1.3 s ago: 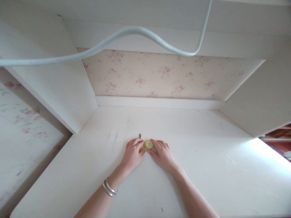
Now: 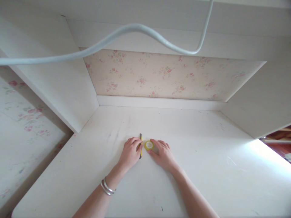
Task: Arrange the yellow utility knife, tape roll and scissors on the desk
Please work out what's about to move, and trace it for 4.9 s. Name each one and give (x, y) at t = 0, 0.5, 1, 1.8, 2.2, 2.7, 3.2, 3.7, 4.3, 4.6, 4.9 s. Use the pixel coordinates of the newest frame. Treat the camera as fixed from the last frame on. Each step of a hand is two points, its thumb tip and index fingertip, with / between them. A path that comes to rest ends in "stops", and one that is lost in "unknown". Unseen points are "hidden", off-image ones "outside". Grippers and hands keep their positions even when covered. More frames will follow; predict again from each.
yellow utility knife: (140, 147) (139, 147) (140, 147) (147, 148) (182, 147) (186, 149) (186, 148) (187, 153) stops
yellow tape roll: (149, 145) (149, 145) (179, 143) (193, 150) stops
yellow tape roll: (149, 147) (149, 147) (178, 145) (192, 152) stops
left hand: (142, 145)/(144, 142) (138, 142)/(138, 142) (139, 145)/(136, 150) (148, 155)/(145, 159) (185, 156)/(180, 153) (195, 161)/(188, 160) (152, 145)/(147, 157) (141, 139)/(139, 151) stops
right hand: (150, 151)/(150, 140) (149, 151)/(151, 139) (176, 146)/(183, 139) (199, 150)/(206, 148) (215, 153)/(208, 153) (214, 152)/(208, 150) (182, 152)/(178, 155) (138, 142)/(138, 156) stops

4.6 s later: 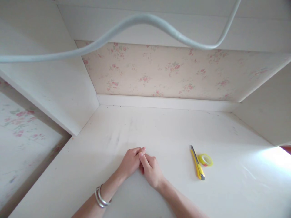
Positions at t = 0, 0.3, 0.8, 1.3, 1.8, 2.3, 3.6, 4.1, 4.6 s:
yellow utility knife: (198, 163) (198, 163) (198, 163) (198, 163) (198, 163) (198, 163) (198, 163) (199, 164) (181, 155)
left hand: (145, 148)/(142, 160) (145, 148)/(143, 160) (145, 148)/(142, 160) (145, 148)/(142, 161) (145, 148)/(142, 160) (145, 148)/(141, 160) (144, 147)/(143, 160) (207, 192)/(205, 181) (178, 165)/(179, 167)
right hand: (141, 153)/(142, 169) (141, 153)/(142, 170) (141, 153)/(141, 169) (141, 153)/(142, 169) (141, 153)/(141, 169) (141, 153)/(142, 169) (142, 155)/(141, 171) (229, 168)/(221, 163) (202, 163)/(205, 152)

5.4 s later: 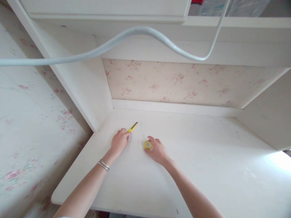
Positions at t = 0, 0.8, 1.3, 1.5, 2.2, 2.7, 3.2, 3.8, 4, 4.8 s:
yellow utility knife: (131, 130) (134, 127) (134, 127) (134, 127) (134, 127) (135, 125) (134, 120) (135, 122) stops
yellow tape roll: (148, 145) (142, 142) (134, 131) (132, 123) (132, 122) (133, 121) (132, 118) (135, 118) stops
yellow tape roll: (148, 147) (143, 145) (134, 135) (132, 135) (132, 135) (132, 134) (133, 129) (134, 129) stops
left hand: (129, 135)/(131, 134) (143, 145)/(145, 140) (136, 136)/(136, 131) (133, 127)/(133, 123) (131, 125)/(132, 121) (132, 132)/(135, 123) (133, 128)/(135, 118) (134, 127)/(135, 118) (139, 131)/(141, 124) (166, 159)/(170, 158)
right hand: (148, 149)/(148, 138) (159, 158)/(160, 146) (159, 158)/(158, 149) (159, 158)/(158, 149) (160, 158)/(157, 151) (160, 158)/(157, 152) (160, 158)/(157, 152) (160, 158)/(157, 152) (160, 158)/(156, 152) (167, 164)/(166, 156)

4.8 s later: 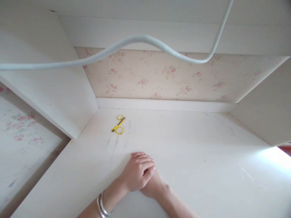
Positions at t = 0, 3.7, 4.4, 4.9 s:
left hand: (153, 169)/(158, 167) (153, 169)/(158, 168) (126, 140)/(132, 136) (120, 126)/(122, 119)
right hand: (155, 174)/(155, 163) (136, 159)/(128, 154) (133, 174)/(129, 163) (132, 172)/(130, 162)

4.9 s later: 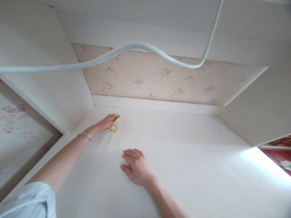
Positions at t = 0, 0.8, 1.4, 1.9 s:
yellow utility knife: (114, 121) (133, 145) (140, 155) (140, 155)
yellow tape roll: (115, 115) (127, 141) (135, 146) (134, 147)
yellow tape roll: (114, 128) (138, 157) (152, 169) (148, 153)
left hand: (114, 124)/(117, 117) (135, 153)/(132, 140) (130, 149)/(135, 142) (135, 153)/(136, 149)
right hand: (123, 167)/(121, 157) (149, 147)/(145, 146) (154, 169)/(143, 163) (148, 157)/(147, 149)

